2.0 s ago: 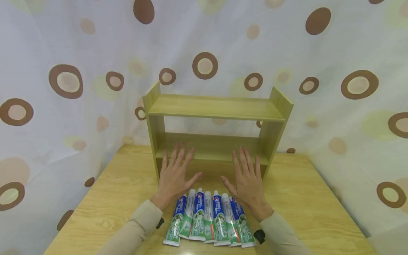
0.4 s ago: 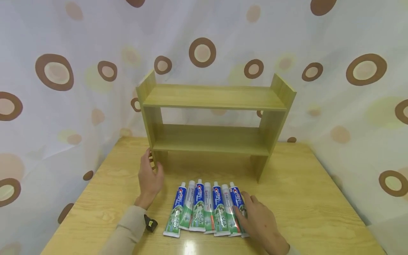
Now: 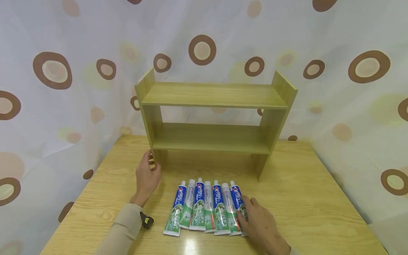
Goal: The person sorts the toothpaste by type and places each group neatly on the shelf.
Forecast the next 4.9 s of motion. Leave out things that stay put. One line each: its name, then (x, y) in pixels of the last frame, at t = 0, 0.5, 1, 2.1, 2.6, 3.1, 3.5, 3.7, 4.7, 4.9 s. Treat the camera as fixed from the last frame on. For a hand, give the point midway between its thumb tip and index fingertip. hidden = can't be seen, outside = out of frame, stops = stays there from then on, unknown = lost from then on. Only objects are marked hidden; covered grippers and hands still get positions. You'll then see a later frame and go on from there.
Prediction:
blue and green Crest toothpaste tube: (240, 208) (240, 208) (240, 207) (242, 206) (241, 204) (241, 196) (242, 185) (244, 179) (258, 151) (260, 148)
right hand: (242, 201) (243, 203) (242, 197) (243, 196) (241, 199) (241, 193) (243, 184) (244, 179) (259, 154) (261, 150)

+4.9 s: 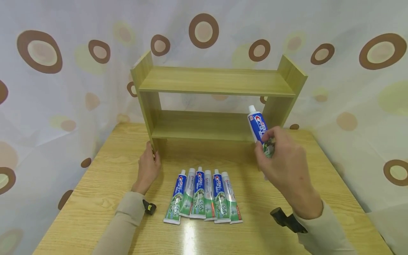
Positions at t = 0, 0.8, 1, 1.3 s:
blue and green Crest toothpaste tube: (264, 140) (273, 124) (274, 120) (274, 113)
right hand: (265, 142) (272, 127) (273, 121) (273, 114)

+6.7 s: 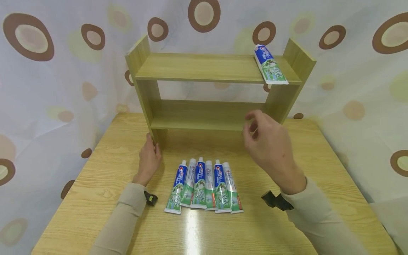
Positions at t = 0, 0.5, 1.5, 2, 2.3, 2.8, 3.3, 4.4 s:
right hand: (250, 123) (244, 135) (239, 150) (236, 156) (236, 160) (235, 162) (234, 166) (232, 175)

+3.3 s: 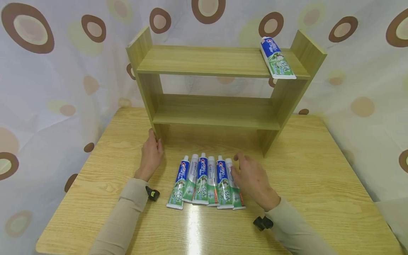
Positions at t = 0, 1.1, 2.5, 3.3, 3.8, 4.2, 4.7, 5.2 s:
silver and green toothpaste tube: (234, 184) (234, 183) (236, 184) (239, 178) (249, 161) (252, 149) (255, 135) (256, 125)
right hand: (237, 163) (234, 171) (235, 174) (239, 168) (248, 152) (252, 140) (254, 126) (257, 117)

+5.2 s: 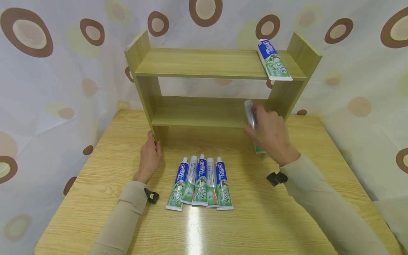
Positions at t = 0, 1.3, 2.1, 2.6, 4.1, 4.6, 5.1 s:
silver and green toothpaste tube: (254, 126) (253, 113) stops
right hand: (255, 118) (255, 109) (255, 108) (254, 109) (223, 168) stops

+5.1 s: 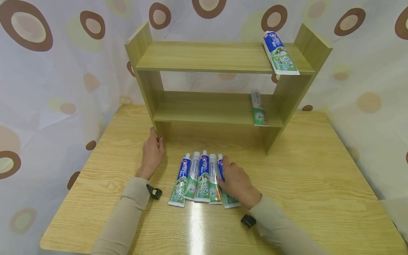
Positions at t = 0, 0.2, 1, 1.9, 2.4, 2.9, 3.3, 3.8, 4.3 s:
blue and green Crest toothpaste tube: (226, 181) (226, 182) (225, 181) (226, 176) (228, 167) (229, 162) (230, 160) (233, 157) (235, 148)
right hand: (225, 168) (225, 167) (225, 166) (225, 159) (227, 152) (228, 147) (229, 145) (232, 141) (234, 132)

